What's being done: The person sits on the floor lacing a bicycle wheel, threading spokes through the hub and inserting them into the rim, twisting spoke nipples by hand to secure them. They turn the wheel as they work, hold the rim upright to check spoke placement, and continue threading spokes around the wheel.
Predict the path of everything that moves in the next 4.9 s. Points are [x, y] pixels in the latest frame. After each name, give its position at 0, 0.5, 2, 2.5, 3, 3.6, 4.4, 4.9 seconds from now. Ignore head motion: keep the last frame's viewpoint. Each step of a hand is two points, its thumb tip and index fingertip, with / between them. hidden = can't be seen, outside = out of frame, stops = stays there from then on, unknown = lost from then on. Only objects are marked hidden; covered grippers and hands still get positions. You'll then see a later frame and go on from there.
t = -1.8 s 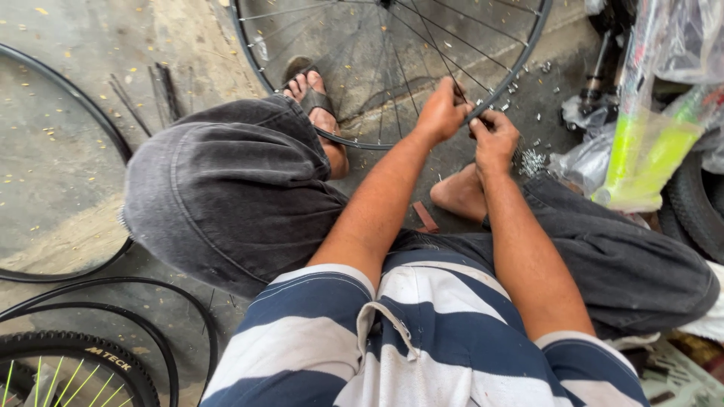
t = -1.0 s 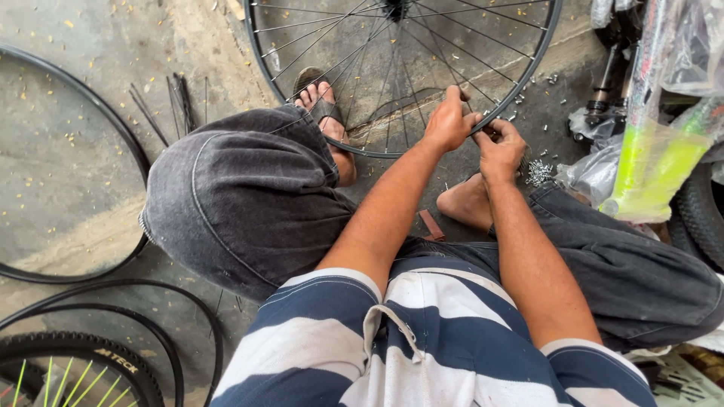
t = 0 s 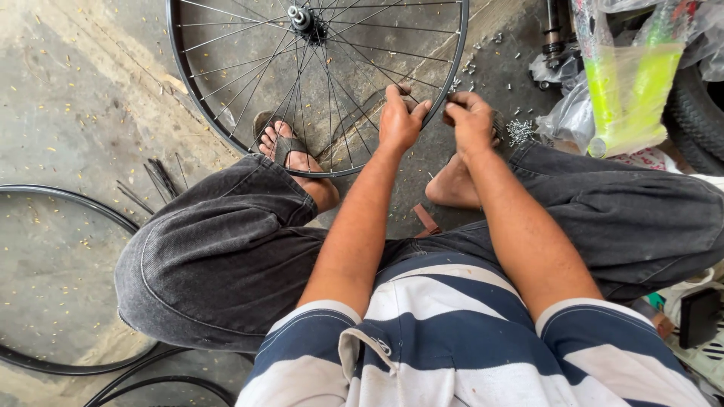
black spoked bicycle wheel: [313, 34] [320, 17] [325, 25] outside outside outside outside outside
left hand: [428, 104]/[404, 90] [433, 96]/[410, 79] [432, 101]/[408, 85] [463, 80]/[432, 69] [340, 4]/[342, 2] outside outside outside
right hand: [445, 102]/[446, 94] [475, 81]/[478, 68] [466, 57]/[454, 70] [455, 18]/[467, 20] [519, 31]/outside [462, 115]/[508, 82] [436, 92]/[449, 26] outside

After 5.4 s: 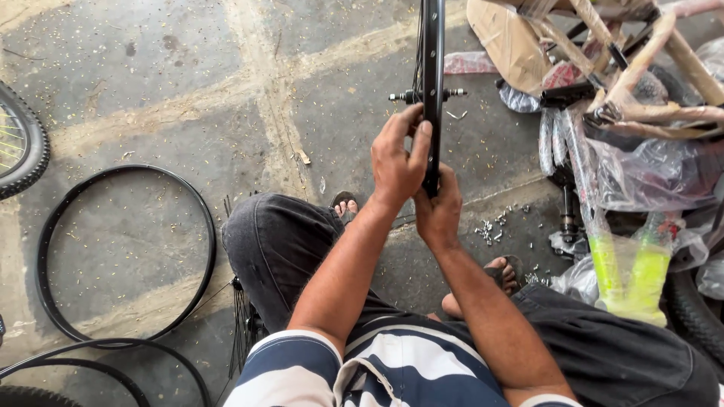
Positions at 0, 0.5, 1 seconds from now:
black spoked bicycle wheel: [430, 95] [456, 92] [467, 105]
left hand: [426, 124]/[420, 109] [470, 83]/[451, 101] [477, 124]/[460, 138]
right hand: [415, 181]/[429, 168] [442, 186]/[453, 175] [443, 187]/[458, 169]

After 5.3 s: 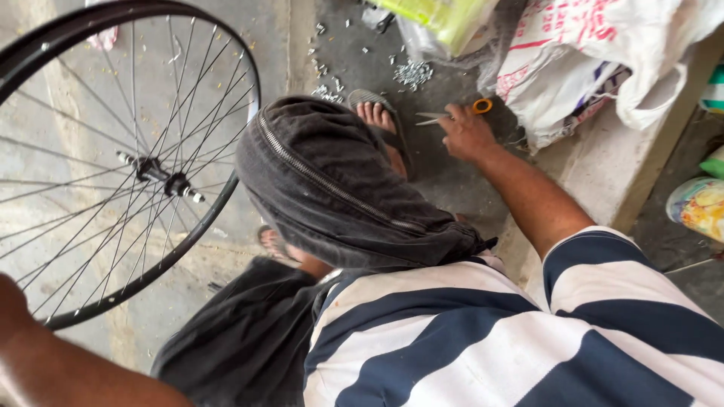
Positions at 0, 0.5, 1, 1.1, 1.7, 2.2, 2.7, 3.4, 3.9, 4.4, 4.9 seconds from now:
black spoked bicycle wheel: hidden outside outside outside outside [36, 400] outside hidden hidden outside outside
bare black wheel rim: hidden [219, 401] [219, 401] [219, 401] [219, 401] [219, 401] [219, 401] [219, 401] [219, 401] [219, 395] [188, 401]
right hand: [444, 144]/[440, 122] [465, 100]/[458, 83] unknown

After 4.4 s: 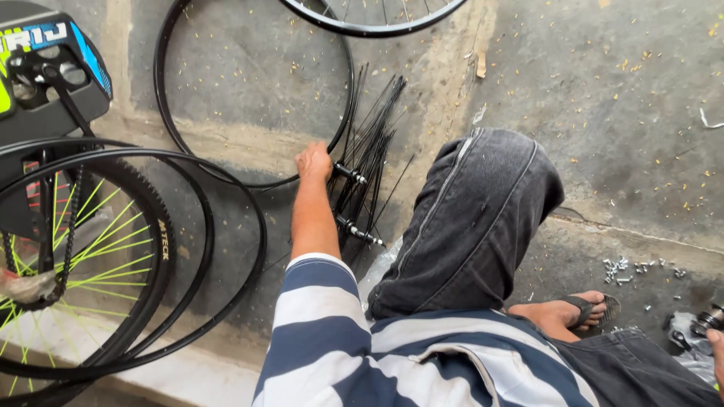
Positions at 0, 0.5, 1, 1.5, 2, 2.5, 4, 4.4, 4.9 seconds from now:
bare black wheel rim: [255, 81] [308, 89] [442, 117] [566, 71] outside outside outside outside outside
left hand: [322, 153]/[322, 146] [384, 145]/[372, 143] [462, 173]/[447, 162] [551, 18]/outside outside outside outside outside outside
right hand: [712, 313]/[706, 321] [703, 313]/[700, 322] [710, 312]/outside [722, 336]/outside outside [586, 308]/[604, 281] [568, 247]/[566, 239] [522, 243]/[523, 240] [520, 240]/[526, 229]

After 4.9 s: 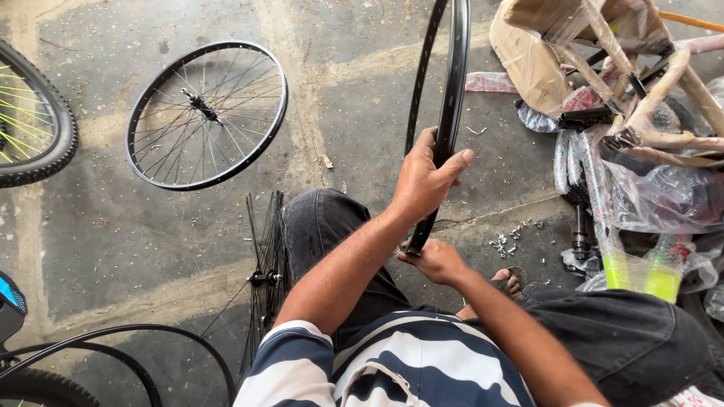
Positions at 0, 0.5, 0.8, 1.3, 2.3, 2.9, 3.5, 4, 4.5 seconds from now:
bare black wheel rim: [437, 113] [433, 115] [430, 115] [430, 117] [427, 119] [424, 118] [421, 112] [425, 118] [475, 125]
left hand: [470, 151]/[453, 138] [466, 151]/[449, 136] [463, 148]/[446, 133] [463, 152]/[448, 139] [459, 154]/[443, 140] [457, 152]/[444, 140] [458, 152]/[443, 144] [458, 156]/[444, 148] [489, 178]/[475, 178]
right hand: [396, 257]/[401, 248] [394, 259]/[401, 247] [414, 235]/[418, 233] [423, 232]/[422, 227] [407, 242]/[409, 240] [413, 242]/[418, 233] [404, 249]/[412, 236] [419, 238]/[425, 222] [545, 195]/[556, 190]

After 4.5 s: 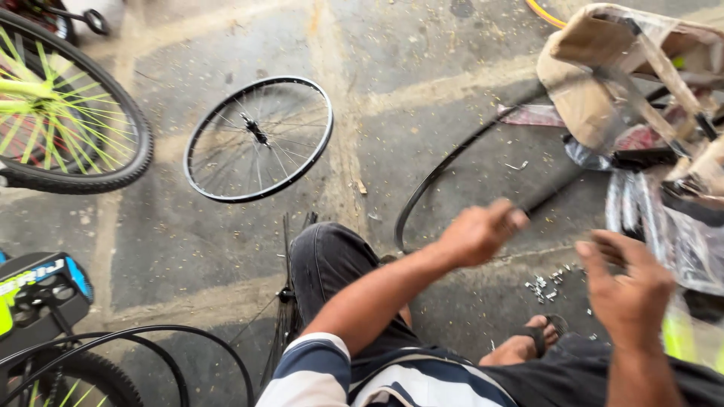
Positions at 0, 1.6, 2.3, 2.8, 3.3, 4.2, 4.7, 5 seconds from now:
bare black wheel rim: [509, 164] [472, 206] stops
hub with loose black spokes: [286, 294] [286, 294] [304, 294] [284, 298] [251, 271] [195, 176] [318, 159] [452, 196]
left hand: [519, 221]/[506, 219] [298, 229]/[290, 230] [310, 301]/[288, 283] [292, 289]/[276, 283] [249, 243]/[240, 249] [154, 127]/[167, 142] outside [452, 49]/[454, 70]
right hand: [583, 244]/[596, 240] [553, 299]/[568, 290] [520, 333]/[529, 312] unknown

